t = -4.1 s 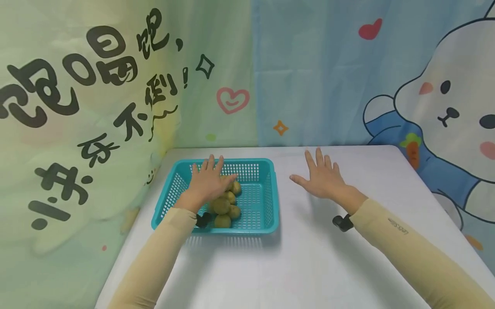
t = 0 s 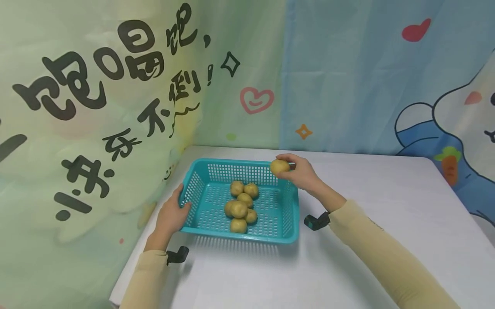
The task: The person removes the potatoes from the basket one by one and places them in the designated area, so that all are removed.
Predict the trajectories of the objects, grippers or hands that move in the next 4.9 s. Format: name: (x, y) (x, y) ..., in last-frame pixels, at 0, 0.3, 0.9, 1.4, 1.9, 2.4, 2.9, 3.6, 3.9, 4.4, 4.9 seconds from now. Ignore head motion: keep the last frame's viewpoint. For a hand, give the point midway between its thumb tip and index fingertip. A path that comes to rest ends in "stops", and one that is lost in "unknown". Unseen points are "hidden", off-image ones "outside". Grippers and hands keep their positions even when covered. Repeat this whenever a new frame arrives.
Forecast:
yellow potato: (279, 167) (299, 169) (314, 187) (317, 194) stops
right hand: (282, 166) (300, 165) (317, 183) (319, 189) (321, 191) (333, 185) (304, 175) (254, 186) (245, 183) (240, 199) (238, 207)

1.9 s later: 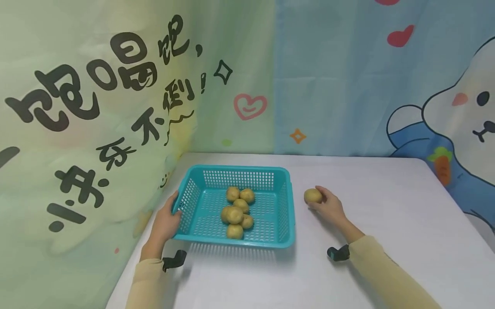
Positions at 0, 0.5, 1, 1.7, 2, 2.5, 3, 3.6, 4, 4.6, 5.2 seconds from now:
yellow potato: (234, 215) (234, 215) (234, 215) (234, 215) (234, 215) (234, 215) (234, 216) (234, 216) (235, 212) (246, 195) (283, 186)
right hand: (317, 193) (328, 188) (299, 178) (250, 191) (241, 188) (236, 204) (235, 212) (236, 216) (237, 211) (248, 193) (285, 184)

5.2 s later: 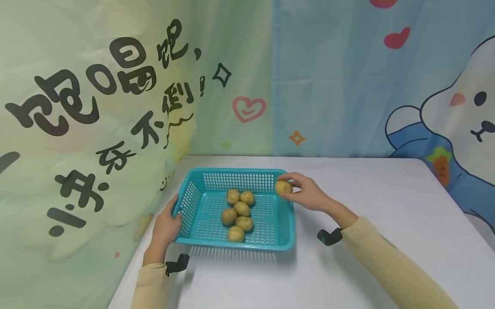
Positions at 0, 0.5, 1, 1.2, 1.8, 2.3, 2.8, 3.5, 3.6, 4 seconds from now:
yellow potato: (283, 188) (317, 194) (335, 202) stops
right hand: (285, 186) (317, 190) (335, 198) (337, 200) (337, 197) (338, 198) (353, 205) (298, 193) (285, 191) (260, 174)

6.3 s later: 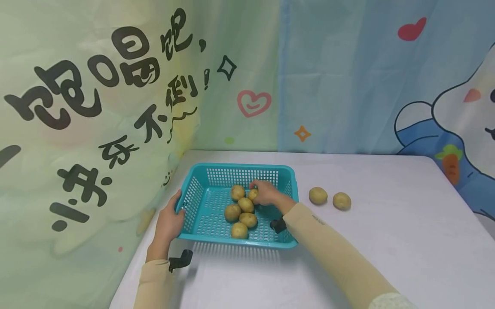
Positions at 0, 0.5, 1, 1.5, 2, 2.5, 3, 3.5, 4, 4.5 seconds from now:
yellow potato: (254, 196) (256, 191) (257, 182) (263, 181) (274, 180) (303, 187) (339, 201) (360, 210) (365, 206) (363, 201)
right hand: (259, 195) (261, 191) (259, 181) (265, 178) (276, 179) (304, 184) (338, 198) (358, 205) (365, 199) (365, 195)

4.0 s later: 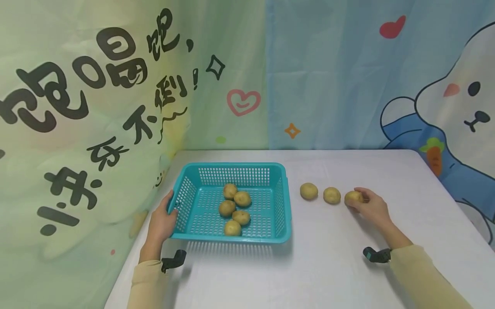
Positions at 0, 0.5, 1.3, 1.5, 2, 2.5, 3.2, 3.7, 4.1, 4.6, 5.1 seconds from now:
right hand: (354, 193) (354, 189) (355, 192) (356, 193) (363, 179) (303, 176) (256, 191) (244, 198) (244, 183) (246, 191) (246, 198)

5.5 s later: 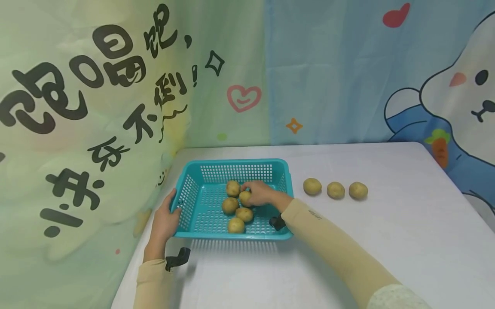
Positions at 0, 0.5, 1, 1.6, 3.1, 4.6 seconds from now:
yellow potato: (246, 198) (248, 189) (248, 180) (246, 178) (305, 197) (313, 209)
right hand: (251, 196) (252, 189) (250, 178) (247, 179) (304, 195) (315, 206)

